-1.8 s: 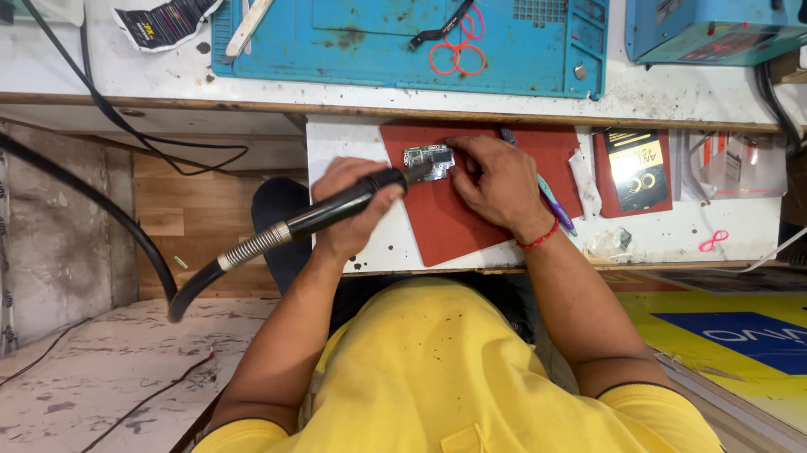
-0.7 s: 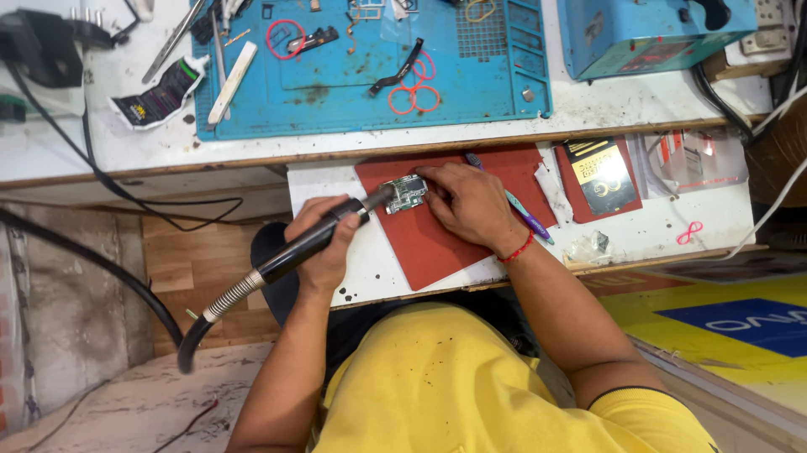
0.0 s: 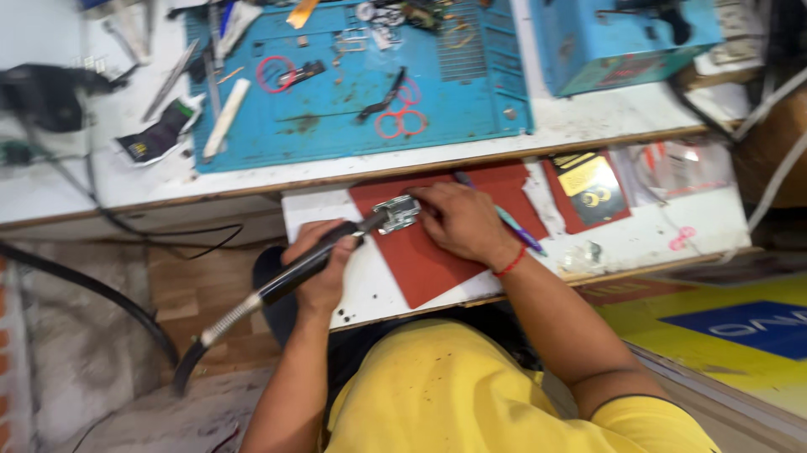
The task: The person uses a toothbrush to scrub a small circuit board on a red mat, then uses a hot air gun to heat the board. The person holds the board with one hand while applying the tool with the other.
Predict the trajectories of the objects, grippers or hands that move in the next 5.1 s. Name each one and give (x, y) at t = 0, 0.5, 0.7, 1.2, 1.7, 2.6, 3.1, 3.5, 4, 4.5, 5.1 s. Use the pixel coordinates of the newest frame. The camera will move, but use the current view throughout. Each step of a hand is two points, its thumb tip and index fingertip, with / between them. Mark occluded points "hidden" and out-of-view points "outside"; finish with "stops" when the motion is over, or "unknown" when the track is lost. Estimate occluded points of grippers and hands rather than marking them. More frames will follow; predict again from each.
black hot air gun: (303, 268) (311, 268) (303, 276) (315, 274) (311, 269) (319, 253) (298, 259) (286, 262) (296, 260) (286, 269) (301, 271)
left hand: (358, 242)/(348, 227) (359, 241)/(348, 225) (362, 244)/(350, 227) (370, 246)/(358, 229) (368, 245)/(354, 227) (359, 224)/(359, 208) (325, 227)/(334, 213) (309, 232)/(325, 221) (329, 229)/(340, 220) (332, 235)/(338, 225) (340, 238)/(341, 228)

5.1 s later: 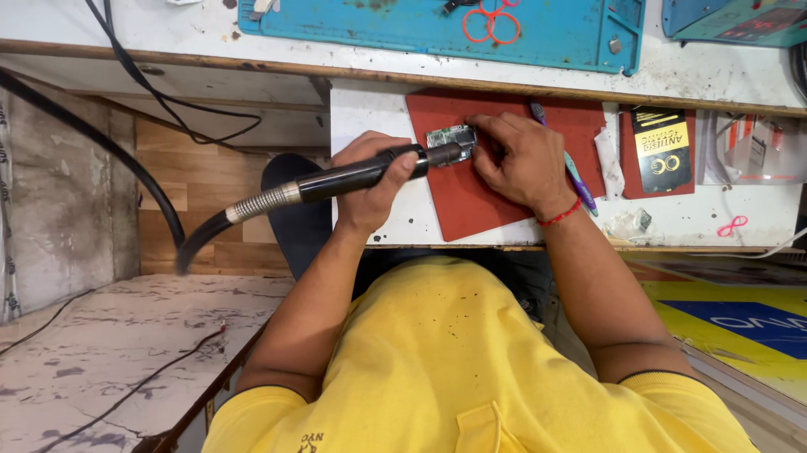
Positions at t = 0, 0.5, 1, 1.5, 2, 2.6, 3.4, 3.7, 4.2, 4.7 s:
black hot air gun: (353, 177) (350, 177) (338, 167) (350, 176) (357, 179) (359, 177) (353, 180) (362, 187) (361, 187) (368, 191)
left hand: (407, 148)/(403, 140) (417, 153)/(406, 141) (400, 138)/(394, 130) (408, 148)/(402, 140) (418, 149)/(408, 135) (419, 151)/(405, 136) (417, 149)/(407, 139) (418, 153)/(406, 140) (417, 157)/(404, 141) (426, 158)/(412, 142)

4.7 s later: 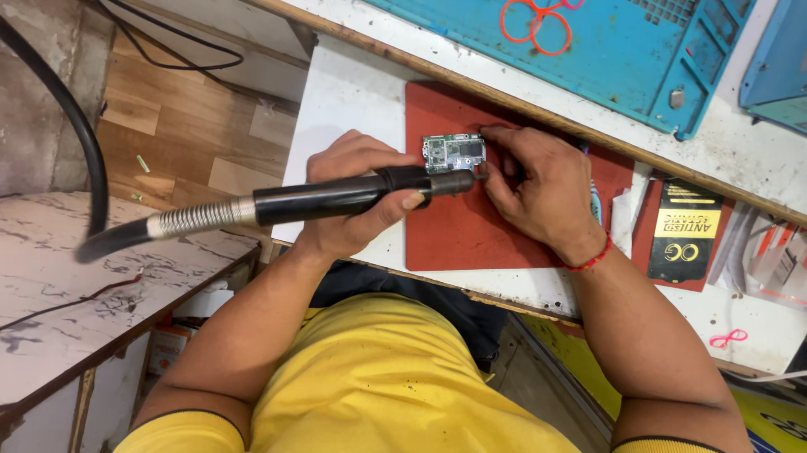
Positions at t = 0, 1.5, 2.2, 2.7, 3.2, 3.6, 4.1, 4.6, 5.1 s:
black hot air gun: (332, 199) (320, 176) (316, 174) (333, 185) (329, 193) (321, 184) (328, 194) (337, 193) (315, 175)
left hand: (412, 181)/(404, 154) (410, 172)/(397, 138) (411, 165)/(394, 133) (415, 172)/(400, 141) (410, 176)/(399, 145) (406, 170)/(392, 139) (406, 173)/(393, 138) (419, 181)/(407, 145) (406, 173)/(395, 140)

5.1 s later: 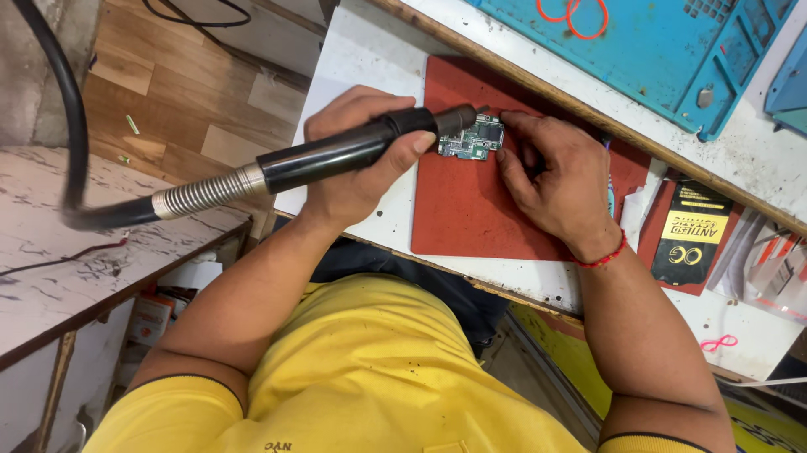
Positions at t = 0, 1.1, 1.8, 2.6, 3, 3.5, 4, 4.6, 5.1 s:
black hot air gun: (338, 154) (346, 158) (343, 158) (339, 162) (350, 167) (344, 159) (354, 170) (343, 158) (351, 170)

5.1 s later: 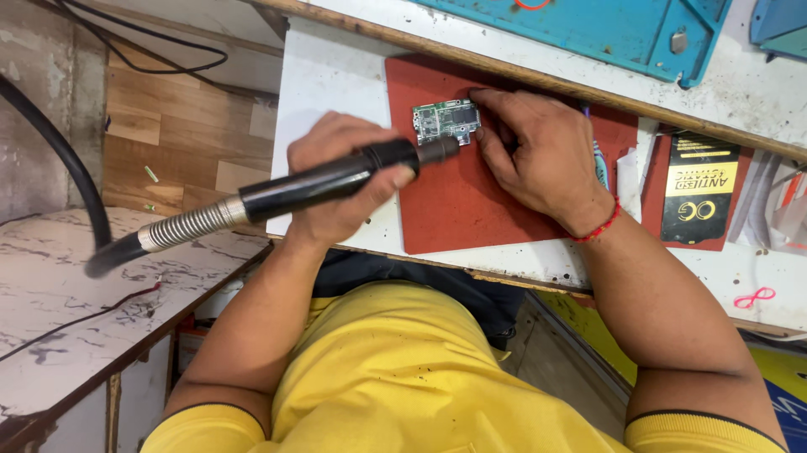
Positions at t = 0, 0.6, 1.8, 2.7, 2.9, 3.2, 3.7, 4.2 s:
black hot air gun: (319, 182) (318, 186) (312, 173) (305, 170) (316, 178) (265, 127) (289, 37) (298, 69)
left hand: (401, 161)/(385, 130) (403, 167)/(389, 138) (408, 164)/(388, 130) (395, 154)/(380, 123) (396, 151)/(384, 122) (396, 115)/(397, 86) (412, 54)/(415, 56) (427, 93)/(416, 78)

